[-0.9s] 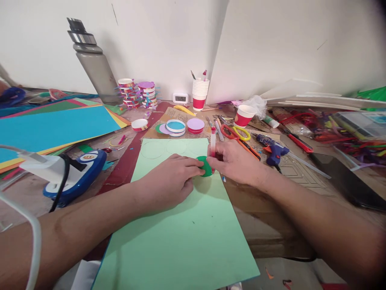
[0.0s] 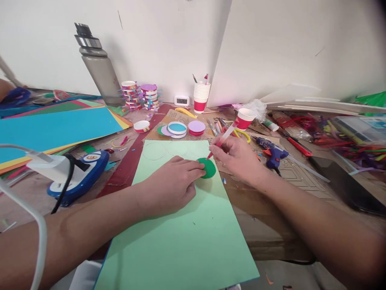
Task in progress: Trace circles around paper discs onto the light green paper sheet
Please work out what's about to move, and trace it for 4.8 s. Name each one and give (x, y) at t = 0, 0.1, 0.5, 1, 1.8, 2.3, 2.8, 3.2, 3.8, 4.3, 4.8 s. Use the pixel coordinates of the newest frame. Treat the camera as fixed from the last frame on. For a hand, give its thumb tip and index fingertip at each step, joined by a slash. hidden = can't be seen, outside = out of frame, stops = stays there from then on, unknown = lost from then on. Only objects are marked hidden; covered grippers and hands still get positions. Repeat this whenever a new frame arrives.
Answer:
red pen with translucent barrel: (222, 139) (221, 139) (216, 143) (213, 143) (220, 138) (219, 142) stops
left hand: (193, 183)/(207, 177) (194, 183)/(207, 178) (199, 188)/(206, 178) (204, 193)/(206, 178) (204, 192)/(205, 177) stops
right hand: (212, 148)/(213, 155) (210, 147)/(211, 154) (205, 150)/(207, 155) (202, 151)/(204, 157) (210, 145)/(210, 153) (210, 149)/(212, 156) stops

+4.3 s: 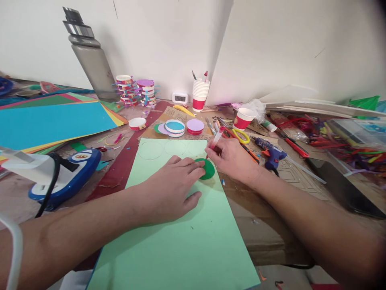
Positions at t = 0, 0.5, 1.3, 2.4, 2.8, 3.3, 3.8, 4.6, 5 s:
red pen with translucent barrel: (215, 141) (216, 141) (215, 139) (225, 135) (214, 145) (210, 146) (207, 147) (218, 137) (226, 135)
left hand: (200, 193)/(204, 178) (200, 193)/(204, 178) (200, 186)/(204, 176) (200, 191)/(203, 181) (202, 198)/(206, 179) (213, 214)/(206, 178) (212, 214)/(207, 177) (201, 177)/(203, 177) (192, 166)/(201, 171)
right hand: (209, 150)/(210, 156) (211, 150)/(212, 157) (206, 148)/(207, 155) (213, 141)/(211, 148) (201, 152)/(201, 160) (198, 153)/(200, 161) (195, 155)/(198, 164) (206, 142)/(204, 149) (211, 138)/(208, 149)

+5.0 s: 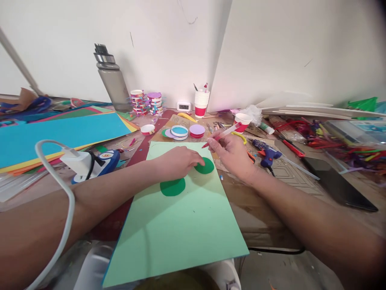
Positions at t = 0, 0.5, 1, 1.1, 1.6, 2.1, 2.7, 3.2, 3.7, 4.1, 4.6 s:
red pen with translucent barrel: (221, 135) (226, 132) (222, 136) (222, 137) (229, 135) (227, 153) (225, 158) (219, 159) (212, 158) (209, 156) (207, 155)
left hand: (194, 164)/(202, 168) (197, 168)/(204, 172) (198, 168)/(205, 171) (198, 167)/(205, 171) (197, 158)/(205, 163) (191, 163)/(203, 172) (190, 163)/(203, 172) (189, 163)/(202, 173) (187, 162)/(200, 172) (184, 163)/(204, 156) (194, 159)/(203, 157)
right hand: (208, 138)/(207, 148) (212, 135)/(211, 143) (211, 140)/(209, 146) (210, 140)/(209, 146) (212, 140)/(211, 147) (214, 161)/(216, 169) (212, 166)/(214, 176) (205, 167)/(209, 176) (201, 165)/(205, 175) (199, 164)/(204, 173) (197, 161)/(199, 169)

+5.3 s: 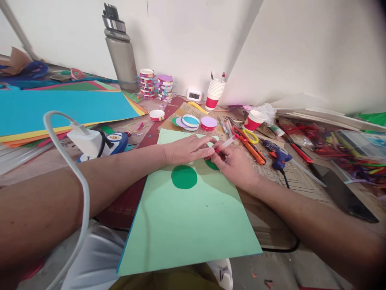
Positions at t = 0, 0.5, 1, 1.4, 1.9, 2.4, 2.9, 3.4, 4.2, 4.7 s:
red pen with translucent barrel: (221, 147) (227, 152) (239, 154) (243, 153) (246, 149) (245, 145) (240, 142) (241, 143) (245, 150) (245, 150)
left hand: (217, 151)/(215, 150) (217, 152)/(218, 150) (217, 156)/(214, 165) (217, 158)/(214, 165) (216, 165)/(215, 164) (218, 178)/(216, 169) (218, 177)/(217, 169) (218, 178)/(217, 169) stops
right hand: (211, 154)/(211, 161) (214, 158)/(215, 167) (223, 161)/(225, 172) (229, 160)/(228, 167) (233, 154)/(232, 160) (233, 150)/(232, 157) (229, 147)/(227, 153) (229, 149)/(228, 156) (232, 155)/(231, 164) (232, 156)/(232, 164)

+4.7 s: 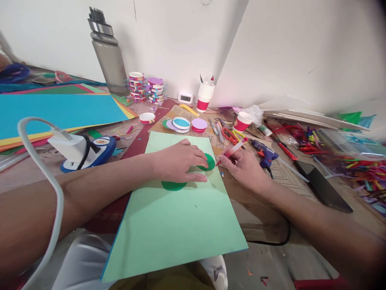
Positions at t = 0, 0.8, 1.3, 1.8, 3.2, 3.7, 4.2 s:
red pen with translucent barrel: (233, 151) (216, 138) (216, 139) (215, 140) (217, 139) (215, 141) (214, 141)
left hand: (207, 182)/(208, 171) (220, 203)/(208, 171) (220, 213)/(209, 170) (221, 211)/(210, 169) (220, 207)/(208, 169) (219, 205)/(210, 170) (237, 214)/(213, 176)
right hand: (221, 157)/(221, 165) (207, 143)/(205, 149) (204, 143)/(204, 151) (203, 145)/(204, 151) (204, 141)/(203, 146) stops

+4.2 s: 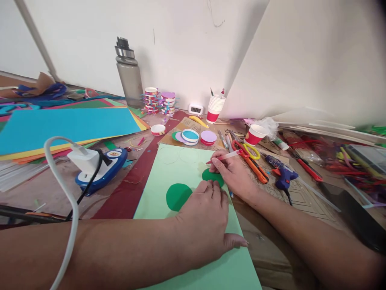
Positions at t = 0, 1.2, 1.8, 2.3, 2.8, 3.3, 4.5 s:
red pen with translucent barrel: (224, 156) (220, 159) (221, 157) (226, 154) (231, 152) stops
dark green paper disc: (179, 197) (179, 197) (179, 197) (179, 197) (182, 200) (182, 202) (172, 122)
left hand: (250, 245)/(223, 194) (252, 248)/(225, 194) (249, 243)/(225, 195) (239, 217)/(227, 201) (171, 202)/(177, 182) (171, 206)/(177, 188) (169, 124)/(168, 118)
right hand: (212, 157)/(210, 162) (206, 166)/(208, 173) (208, 162)/(209, 168) (215, 153)/(215, 161) (219, 152)/(217, 159) (220, 153)/(218, 159) (222, 153)/(220, 159)

